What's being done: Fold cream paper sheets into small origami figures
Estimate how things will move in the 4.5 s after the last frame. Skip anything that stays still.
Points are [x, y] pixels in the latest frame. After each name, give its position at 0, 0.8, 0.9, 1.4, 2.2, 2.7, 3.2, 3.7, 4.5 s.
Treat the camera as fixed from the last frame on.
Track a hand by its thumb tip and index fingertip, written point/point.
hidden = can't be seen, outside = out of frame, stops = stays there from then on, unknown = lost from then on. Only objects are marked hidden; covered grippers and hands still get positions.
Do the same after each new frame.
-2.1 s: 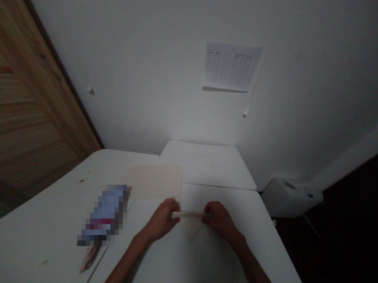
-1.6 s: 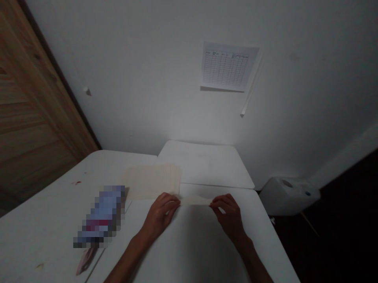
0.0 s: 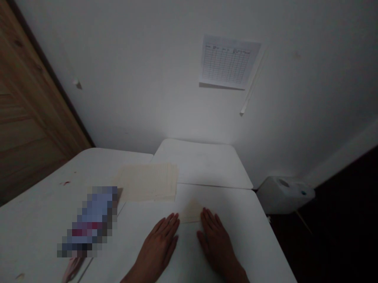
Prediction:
folded cream paper sheet: [191, 213] [185, 211] [184, 211] [183, 213] [184, 215] stops
left hand: [177, 239]/[184, 222] [177, 219]/[176, 223] [177, 219]/[177, 217] [176, 219]/[177, 214] [177, 222]/[180, 227] [170, 235]/[180, 225] [171, 245]/[181, 228] [171, 246]/[177, 231] [171, 245]/[176, 232]
right hand: [200, 233]/[199, 213] [194, 219]/[189, 221] [190, 218]/[186, 220] [187, 218]/[182, 215] [187, 218]/[182, 215] [187, 219]/[182, 215] [187, 223]/[177, 221] [189, 224]/[178, 218] [188, 227]/[176, 221]

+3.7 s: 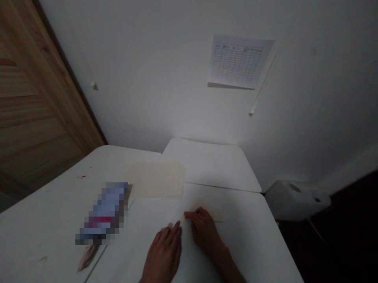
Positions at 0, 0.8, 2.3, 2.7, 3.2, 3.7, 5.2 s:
folded cream paper sheet: [191, 215] [191, 215] [203, 217] [204, 216] [206, 217] [208, 217] [209, 219]
left hand: [177, 243]/[183, 229] [178, 242]/[183, 229] [198, 217]/[198, 218] [194, 218]/[200, 219] [199, 218]/[200, 220] [199, 220]/[207, 213] [202, 224]/[210, 224]
right hand: [196, 222]/[185, 216] [194, 226]/[182, 219] [211, 214]/[210, 204] [211, 215]/[209, 204] [216, 215]/[213, 205] [216, 217]/[210, 217] [219, 223]/[212, 218]

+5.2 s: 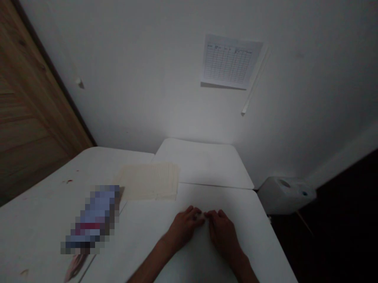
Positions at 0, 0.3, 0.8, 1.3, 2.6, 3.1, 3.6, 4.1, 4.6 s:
folded cream paper sheet: [203, 218] [206, 219] [205, 217] [205, 218] [191, 212] [197, 207] [195, 207] [193, 216] [191, 218]
left hand: [196, 223]/[204, 223] [194, 223]/[204, 223] [194, 223]/[205, 221] [195, 224]/[205, 221] [182, 229]/[186, 227] [184, 226]/[193, 220] [191, 211]/[188, 199] [187, 208]/[191, 204] [179, 213]/[187, 204]
right hand: [213, 221]/[206, 217] [218, 224]/[212, 218] [217, 221]/[210, 217] [216, 224]/[208, 217] [211, 218]/[212, 212] [199, 213]/[198, 212] [195, 215]/[194, 209] [201, 213]/[199, 208] [204, 214]/[201, 211]

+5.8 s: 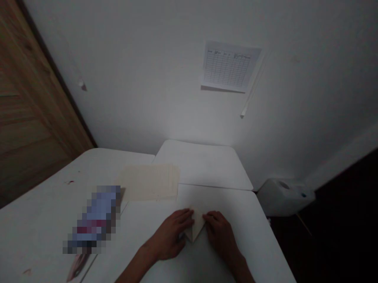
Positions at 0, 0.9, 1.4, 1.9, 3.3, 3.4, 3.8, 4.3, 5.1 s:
left hand: [181, 240]/[196, 223] [187, 248]/[197, 233] [191, 246]/[197, 244] [191, 246]/[197, 243] [191, 240]/[192, 245] [192, 236]/[192, 241] [189, 237]/[195, 225] [190, 239]/[195, 220] [189, 251]/[194, 220]
right hand: [209, 224]/[202, 218] [204, 223]/[202, 218] [204, 223]/[202, 219] [204, 226]/[202, 220] [202, 228]/[198, 218] [201, 228]/[198, 218] [203, 224]/[200, 223] [201, 222]/[194, 219] [202, 226]/[196, 213]

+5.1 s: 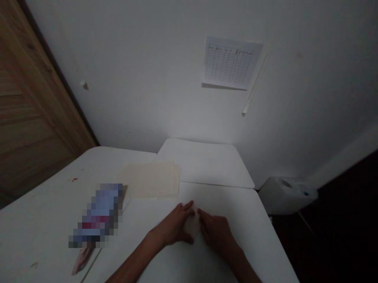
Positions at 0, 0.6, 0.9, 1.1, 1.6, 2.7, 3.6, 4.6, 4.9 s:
left hand: [190, 247]/[195, 217] [190, 246]/[197, 219] [189, 246]/[199, 239] [190, 243]/[197, 242] [188, 243]/[195, 241] [188, 229]/[194, 209] [176, 237]/[181, 223] [188, 233]/[193, 222] [189, 242]/[195, 220]
right hand: [203, 223]/[197, 211] [211, 232]/[204, 219] [210, 231]/[203, 219] [209, 230]/[203, 220] [207, 225]/[203, 221] [199, 217]/[190, 206] [199, 218]/[191, 205] [203, 219]/[200, 216] [209, 226]/[205, 222]

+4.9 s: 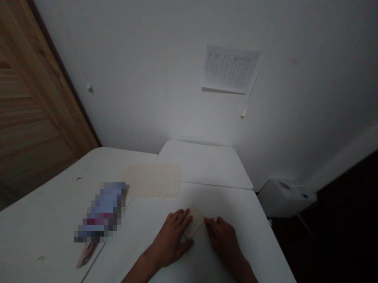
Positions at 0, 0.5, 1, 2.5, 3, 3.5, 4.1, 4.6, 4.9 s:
left hand: [189, 240]/[194, 219] [190, 239]/[196, 223] [191, 238]/[194, 230] [179, 226]/[181, 229] [182, 221]/[180, 226] [180, 216]/[179, 223] [179, 217]/[180, 221] [179, 216]/[180, 221] [177, 229]/[187, 220]
right hand: [209, 225]/[205, 222] [209, 230]/[202, 223] [204, 228]/[200, 228] [206, 226]/[201, 224] [207, 222]/[204, 220] [205, 216]/[203, 212] [202, 220]/[198, 218] [197, 227]/[189, 221] [196, 228]/[189, 223]

